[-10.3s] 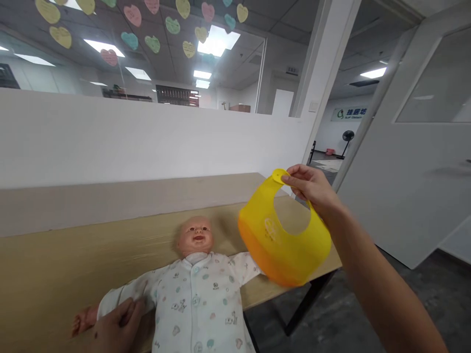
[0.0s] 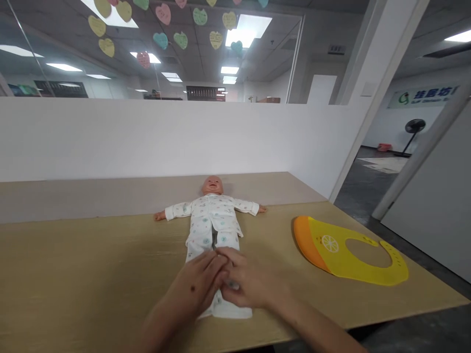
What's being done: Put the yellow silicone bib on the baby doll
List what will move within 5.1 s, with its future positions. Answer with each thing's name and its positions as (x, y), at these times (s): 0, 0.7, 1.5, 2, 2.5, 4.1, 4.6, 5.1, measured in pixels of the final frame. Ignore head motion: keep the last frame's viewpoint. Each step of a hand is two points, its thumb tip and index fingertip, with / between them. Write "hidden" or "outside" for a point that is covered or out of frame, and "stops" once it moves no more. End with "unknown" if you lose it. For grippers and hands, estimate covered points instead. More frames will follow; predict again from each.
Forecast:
left hand: (223, 275)/(233, 268) (213, 218)/(208, 227) (210, 218)/(208, 229) (208, 223)/(207, 232) (211, 221)/(210, 232) (212, 226)/(207, 241) (214, 221)/(213, 233) (215, 231)/(208, 246)
right hand: (224, 290)/(217, 282) (210, 245)/(210, 245) (207, 249)/(211, 254) (211, 250)/(213, 255) (208, 248)/(214, 254) (203, 264)/(209, 267) (202, 259)/(205, 267) (198, 283)/(215, 281)

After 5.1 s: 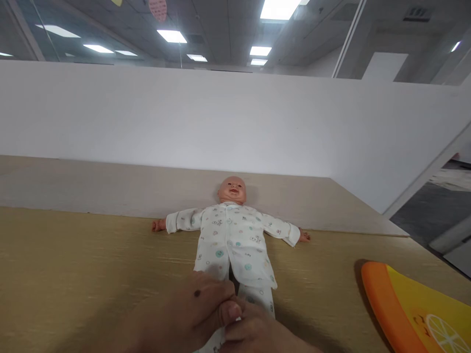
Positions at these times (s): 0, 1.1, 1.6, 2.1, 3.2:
left hand: (238, 307)/(220, 326) (242, 308)/(229, 333) (235, 298)/(228, 319) (240, 291)/(233, 311) (214, 263)/(206, 266)

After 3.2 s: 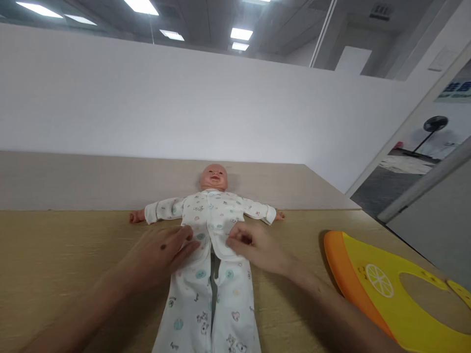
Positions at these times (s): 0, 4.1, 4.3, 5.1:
yellow silicone bib with orange pocket: (387, 284) outside outside (212, 206)

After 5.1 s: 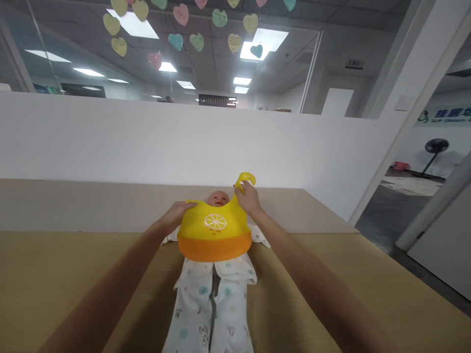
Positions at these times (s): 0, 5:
yellow silicone bib with orange pocket: (215, 228) (221, 245)
right hand: (236, 189)/(232, 191) (222, 205)/(225, 207)

